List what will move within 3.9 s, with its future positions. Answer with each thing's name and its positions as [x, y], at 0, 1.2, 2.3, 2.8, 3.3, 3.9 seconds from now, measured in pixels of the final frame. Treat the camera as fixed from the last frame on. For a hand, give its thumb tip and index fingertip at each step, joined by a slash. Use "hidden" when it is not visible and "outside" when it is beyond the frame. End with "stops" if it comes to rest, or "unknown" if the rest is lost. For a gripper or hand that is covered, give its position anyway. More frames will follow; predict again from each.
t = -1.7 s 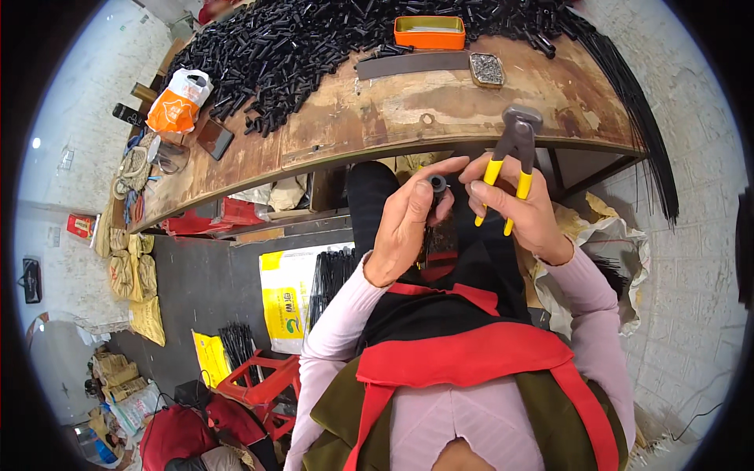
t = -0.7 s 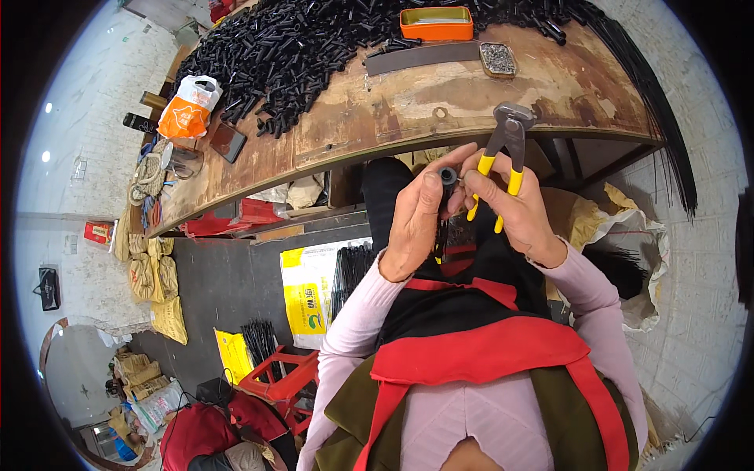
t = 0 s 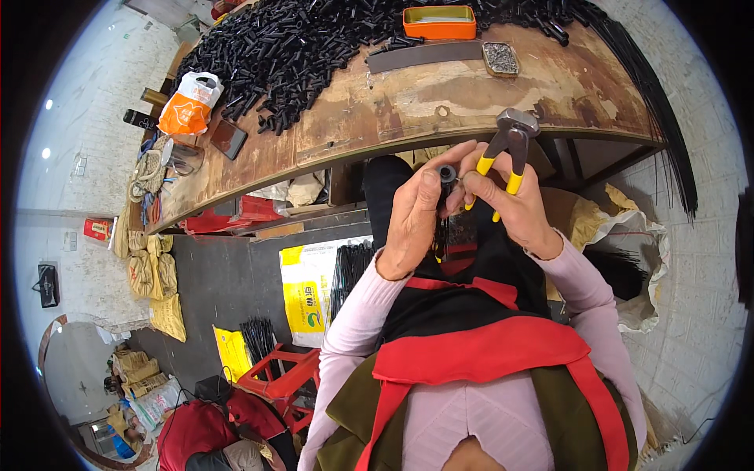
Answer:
yellow-handled end-cutting pliers: [508, 159] [494, 198] [496, 228] [519, 214] [576, 80] [576, 82]
black umbrella rib bundle with hub: [443, 212] [436, 205] [428, 224] [462, 222] [370, 280] [342, 296]
left hand: [429, 166]/[465, 147] [424, 157]/[456, 176] [416, 196]/[448, 206] [452, 190]/[476, 203] unknown
right hand: [469, 180]/[464, 178] [495, 212]/[493, 209] [489, 241]/[518, 268] [519, 232]/[521, 232] [584, 84]/[588, 72] [602, 91]/[588, 78]

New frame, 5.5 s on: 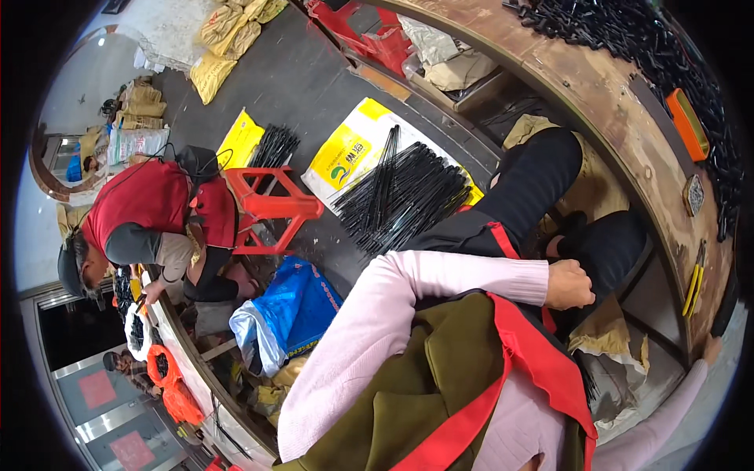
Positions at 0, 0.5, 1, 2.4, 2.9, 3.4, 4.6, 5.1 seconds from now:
bunch of black umbrella ribs: hidden hidden hidden [706, 204] [698, 205] [655, 152] [703, 147] [707, 148]
left hand: [570, 306]/[576, 299] [569, 301]/[575, 295] [691, 217]/[691, 226] [713, 191]/[709, 212] [709, 187]/[704, 210] [665, 99]/[672, 133] [686, 191]/[703, 182] [692, 188]/[709, 173]

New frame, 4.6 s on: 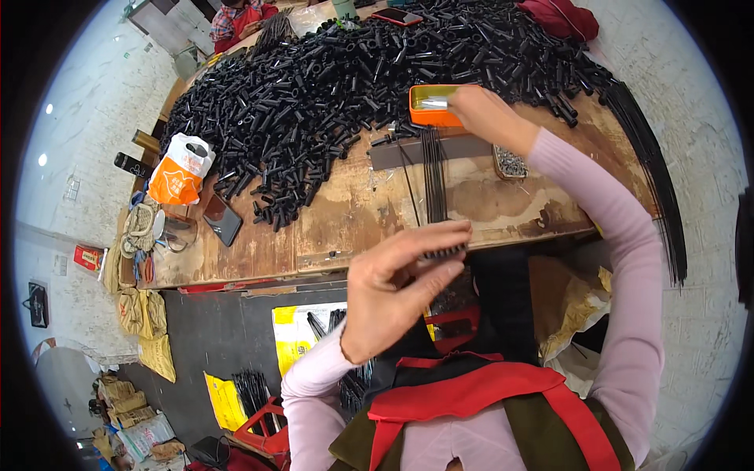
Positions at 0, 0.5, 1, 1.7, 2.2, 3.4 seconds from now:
bunch of black umbrella ribs: [435, 200] [436, 200] [428, 230] [432, 241] [435, 232] [436, 227]
thin silver wire: hidden [454, 88] [448, 205] [451, 230] [432, 200] [446, 324]
left hand: [452, 271]/[461, 237] [454, 263]/[459, 219] [430, 220]/[437, 195] [439, 233]/[445, 208] [437, 258]/[437, 219] [419, 242]/[461, 212]
right hand: [452, 114]/[455, 111] [458, 89]/[456, 86] [504, 222]/[462, 204] [495, 236]/[466, 217] [501, 188]/[477, 170] [465, 140]/[454, 134]

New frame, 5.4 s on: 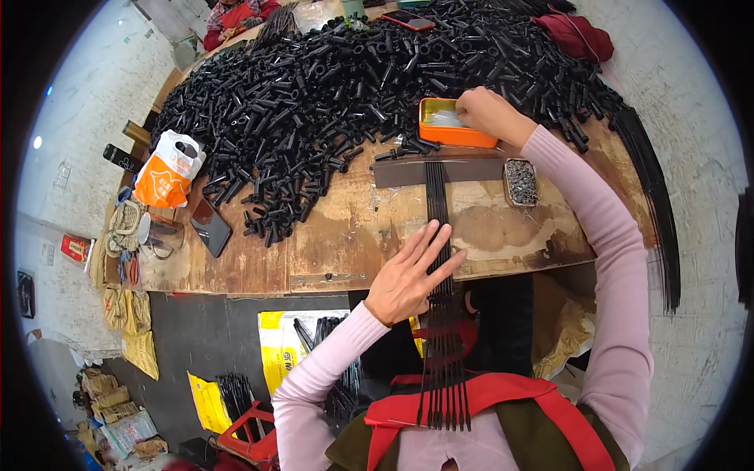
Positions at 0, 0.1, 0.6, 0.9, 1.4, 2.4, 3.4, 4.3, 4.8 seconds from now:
bunch of black umbrella ribs: [441, 283] [441, 285] [441, 286] [440, 287] [441, 287] [501, 231] [527, 257] [440, 299] [442, 294]
thin silver wire: [434, 427] [422, 426] [412, 433] [413, 432] [423, 432] hidden hidden hidden hidden
thin silver wire: [454, 113] [449, 113] [425, 159] [422, 159] [412, 161] hidden hidden hidden hidden
left hand: [421, 281]/[465, 250] [419, 283]/[465, 250] [420, 283]/[465, 252] [421, 282]/[465, 251] [420, 282]/[465, 250] [447, 185]/[455, 192] [425, 305]/[420, 280] [402, 323]/[405, 317] [374, 118]/[383, 110]
right hand: [465, 112]/[464, 111] [466, 115]/[460, 110] [474, 162]/[456, 149] [471, 162]/[453, 150] [450, 154]/[441, 147] [485, 267]/[466, 263] [457, 76]/[461, 140] [444, 294]/[428, 285] [440, 301]/[430, 287]

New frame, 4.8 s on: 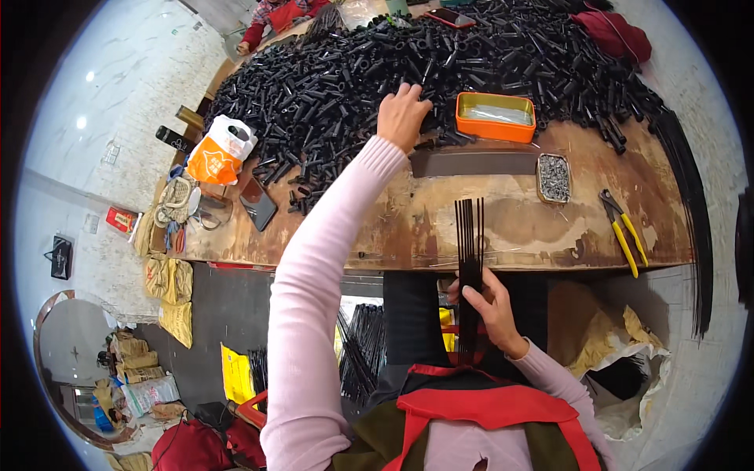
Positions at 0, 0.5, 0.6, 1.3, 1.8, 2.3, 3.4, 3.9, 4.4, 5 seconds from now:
bunch of black umbrella ribs: [470, 283] [470, 284] [468, 286] [471, 355] [464, 391] [459, 395] [457, 404] stops
black plastic umbrella runner tube: hidden hidden [423, 136] [508, 326] [444, 284] [396, 288] [379, 317] [385, 318] stops
black plastic umbrella top cap: hidden hidden hidden [532, 314] [470, 285] hidden [410, 303] [418, 301] stops
left hand: [418, 111]/[427, 104] [425, 145]/[423, 131] [420, 140]/[419, 132] [538, 362]/[561, 337] [465, 287]/[480, 291] [413, 279]/[425, 274] [404, 310]/[416, 303] [410, 309]/[421, 293] [412, 309]/[418, 296] [411, 310]/[415, 286]
right hand: [467, 289]/[460, 275] [464, 290]/[457, 278] [462, 291]/[455, 279] [452, 322]/[451, 309] [440, 351]/[437, 345] stops

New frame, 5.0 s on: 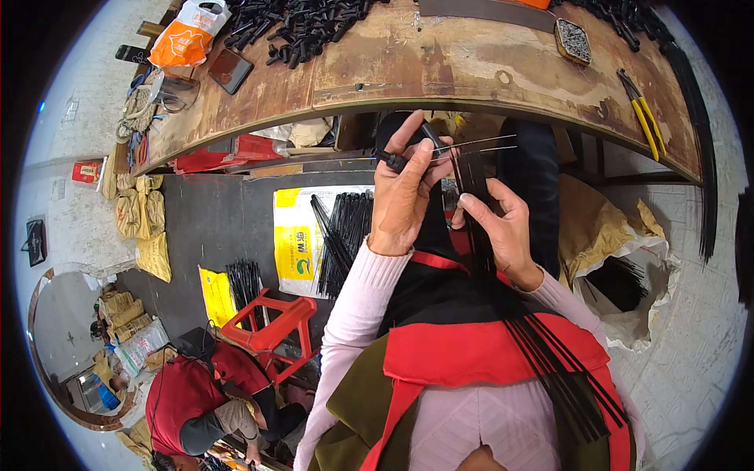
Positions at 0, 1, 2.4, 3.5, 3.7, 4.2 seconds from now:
bunch of black umbrella ribs: [487, 271] [486, 271] [488, 279] [491, 288] stops
thin silver wire: [467, 146] [467, 145] [461, 148] [479, 156] [472, 154] [477, 156]
black plastic umbrella runner tube: [392, 160] [393, 160] [401, 170] [415, 179] [410, 178] [409, 177]
black plastic umbrella top cap: [432, 137] [438, 140] [436, 144] stops
left hand: [427, 144]/[427, 121] [431, 147]/[435, 130] [431, 165]/[435, 140] [436, 166]/[459, 156] stops

